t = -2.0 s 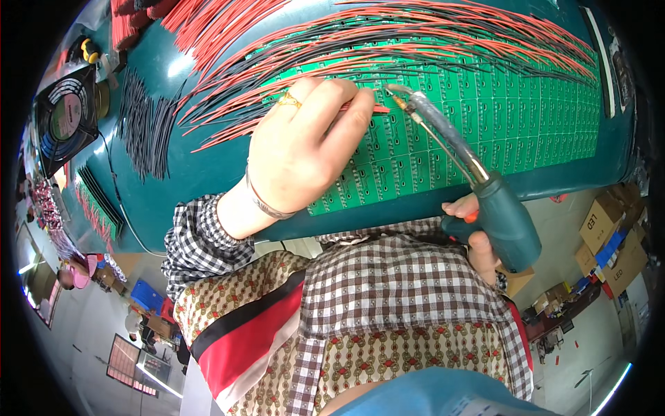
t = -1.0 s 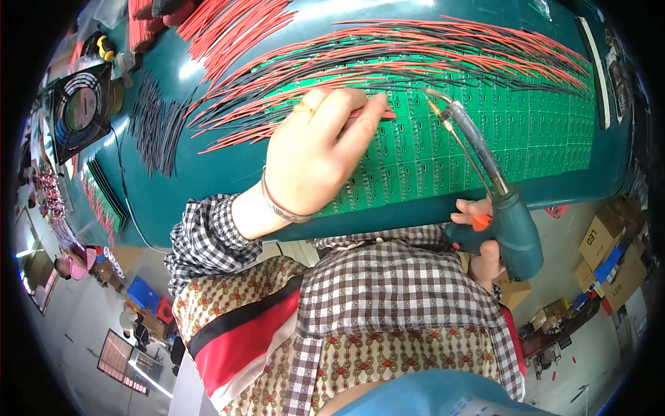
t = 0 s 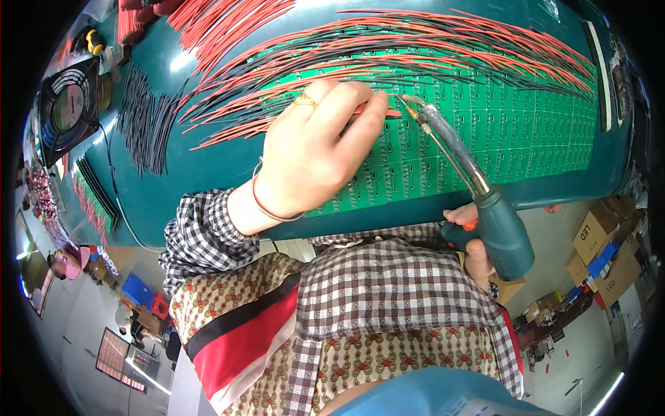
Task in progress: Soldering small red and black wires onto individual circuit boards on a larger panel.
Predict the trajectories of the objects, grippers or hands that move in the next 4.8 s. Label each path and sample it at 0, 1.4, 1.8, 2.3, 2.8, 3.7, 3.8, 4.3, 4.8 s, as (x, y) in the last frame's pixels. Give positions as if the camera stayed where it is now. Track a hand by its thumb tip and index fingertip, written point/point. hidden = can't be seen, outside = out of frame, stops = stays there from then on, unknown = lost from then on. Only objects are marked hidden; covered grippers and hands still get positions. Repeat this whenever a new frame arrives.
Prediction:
teal soldering gun: (495, 212) (493, 209) (503, 212) (512, 213) (520, 215) (505, 219) (504, 218) (499, 215) (508, 220)
small bunch of red wires: (390, 112) (389, 112) (389, 113) (387, 113) (398, 110) (397, 118) (398, 117) stops
left hand: (359, 120)/(380, 94) (360, 121)/(380, 97) (353, 119)/(379, 96) (347, 118)/(380, 95) (362, 114)/(402, 89) (366, 119)/(395, 91) stops
right hand: (463, 251)/(462, 210) (468, 246)/(459, 211) (479, 252)/(467, 205) (493, 250)/(478, 203) (499, 255)/(497, 190) (471, 256)/(472, 214) (468, 256)/(472, 213) (464, 250)/(468, 212) (481, 258)/(474, 210)

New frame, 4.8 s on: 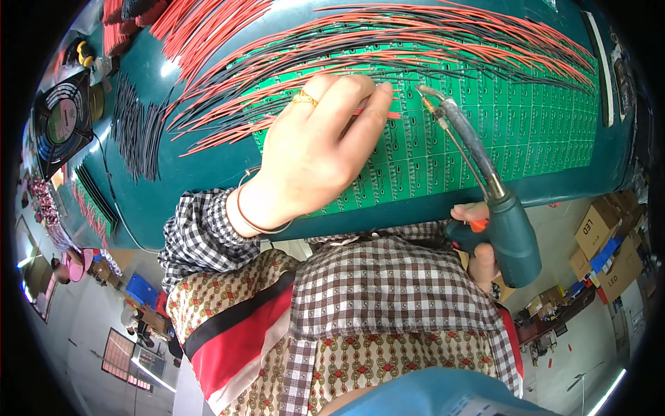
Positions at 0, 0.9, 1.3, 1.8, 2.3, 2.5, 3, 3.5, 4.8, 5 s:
right hand: (477, 257)/(471, 206) (492, 251)/(479, 197) (472, 252)/(471, 212) (475, 253)/(467, 211) (485, 262)/(476, 208) (483, 256)/(477, 210) (496, 250)/(482, 204) (489, 255)/(489, 189) (482, 266)/(475, 204) (478, 264)/(473, 206)

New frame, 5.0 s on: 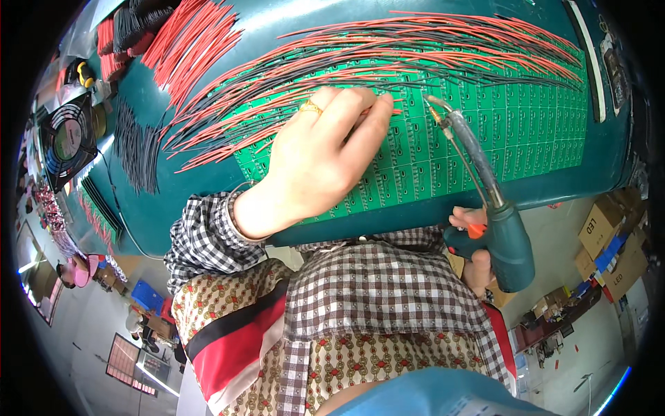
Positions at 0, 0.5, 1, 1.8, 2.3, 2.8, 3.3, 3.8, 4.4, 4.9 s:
small bunch of red wires: (395, 111) (399, 112) (402, 111) (398, 111) (403, 106) (405, 113) stops
left hand: (358, 118)/(388, 99) (361, 120)/(392, 101) (363, 119)/(395, 101) (358, 120)/(390, 99) (362, 119)/(396, 95) (365, 122)/(397, 100) stops
right hand: (476, 267)/(471, 210) (468, 261)/(464, 220) (461, 258)/(465, 220) (480, 264)/(476, 213) (482, 264)/(479, 202) (467, 268)/(470, 219) (473, 264)/(472, 218) stops

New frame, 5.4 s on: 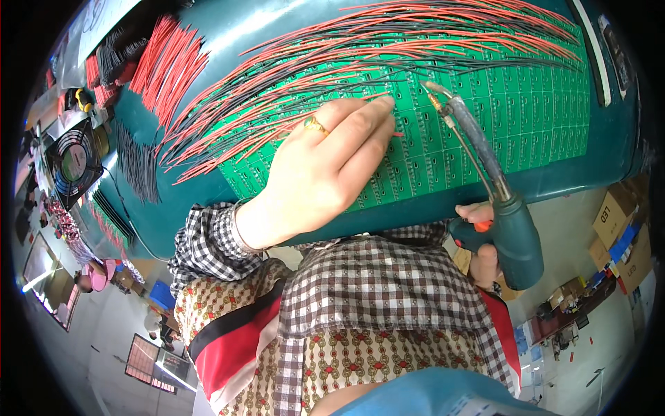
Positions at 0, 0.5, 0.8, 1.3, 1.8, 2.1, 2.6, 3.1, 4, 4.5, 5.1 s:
small bunch of red wires: (396, 134) (388, 137) (356, 120) (391, 91) (360, 102) (362, 104) (364, 106) (364, 106) (417, 93) (365, 103) (368, 101)
left hand: (355, 144)/(388, 115) (345, 147)/(377, 122) (313, 132)/(344, 105) (357, 119)/(380, 85) (360, 120)/(381, 92) (357, 116)/(385, 95) (358, 117)/(386, 96) (363, 123)/(384, 95) (373, 106)/(409, 83) (368, 118)/(391, 85) (371, 120)/(391, 87)
right hand: (476, 262)/(477, 212) (479, 263)/(481, 210) (481, 255)/(483, 202) (480, 259)/(483, 200) (469, 258)/(473, 209) (465, 259)/(470, 215) (463, 257)/(469, 214) (453, 259)/(466, 214) (496, 256)/(494, 198) (476, 257)/(476, 210) (464, 252)/(471, 214)

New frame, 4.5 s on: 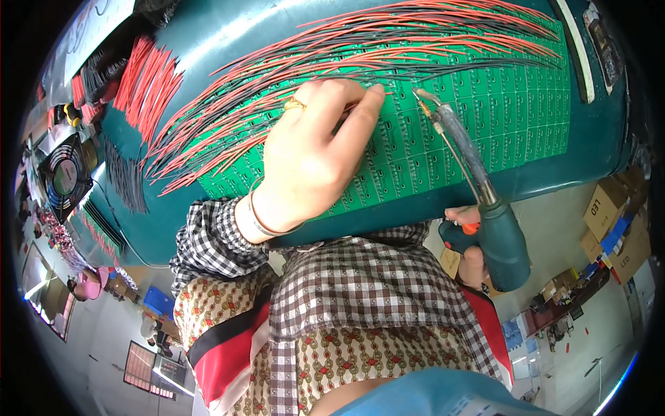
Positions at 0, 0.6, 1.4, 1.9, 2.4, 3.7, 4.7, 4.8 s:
teal soldering gun: (499, 222) (491, 218) (500, 219) (491, 215) (499, 221) (586, 191) (566, 216) (563, 216)
bunch of red wires: hidden hidden hidden hidden hidden (182, 32) (267, 27) (289, 30)
left hand: (355, 122)/(377, 89) (358, 124)/(377, 91) (358, 127)/(378, 92) (358, 125)/(377, 92) (358, 123)/(377, 91) (181, 60)/(181, 46) (245, 49)/(267, 26) (257, 58)/(287, 29)
right hand: (465, 257)/(464, 210) (453, 252)/(459, 214) (460, 253)/(464, 211) (454, 251)/(456, 218) (465, 263)/(461, 220) (580, 217)/(566, 161) (555, 251)/(547, 188) (554, 251)/(545, 187)

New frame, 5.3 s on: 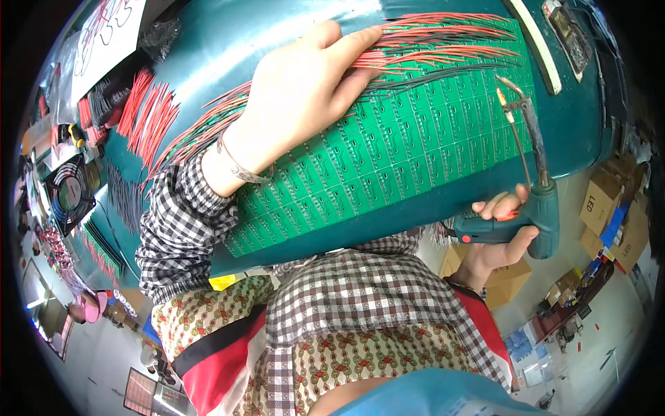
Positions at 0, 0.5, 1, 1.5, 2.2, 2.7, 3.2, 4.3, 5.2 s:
teal soldering gun: (540, 202) (539, 199) (539, 207) (513, 216) (486, 223) (475, 219) (472, 219) (491, 215) (480, 215)
bunch of red wires: (369, 62) (381, 70) (345, 73) (358, 115) (366, 124) (369, 125) (370, 124) (369, 113) (374, 119)
left hand: (371, 74)/(383, 30) (378, 100)/(378, 63) (321, 92)/(341, 68) (326, 134)/(354, 105) (332, 135)/(356, 115) (334, 136)/(357, 115) (333, 138)/(356, 116) (341, 126)/(363, 103) (341, 126)/(364, 109)
right hand: (537, 243)/(517, 180) (538, 240)/(515, 178) (535, 250)/(514, 185) (501, 256)/(485, 195) (460, 266)/(453, 216) (441, 255)/(445, 218) (436, 257)/(442, 219) (473, 250)/(457, 199) (446, 252)/(450, 212)

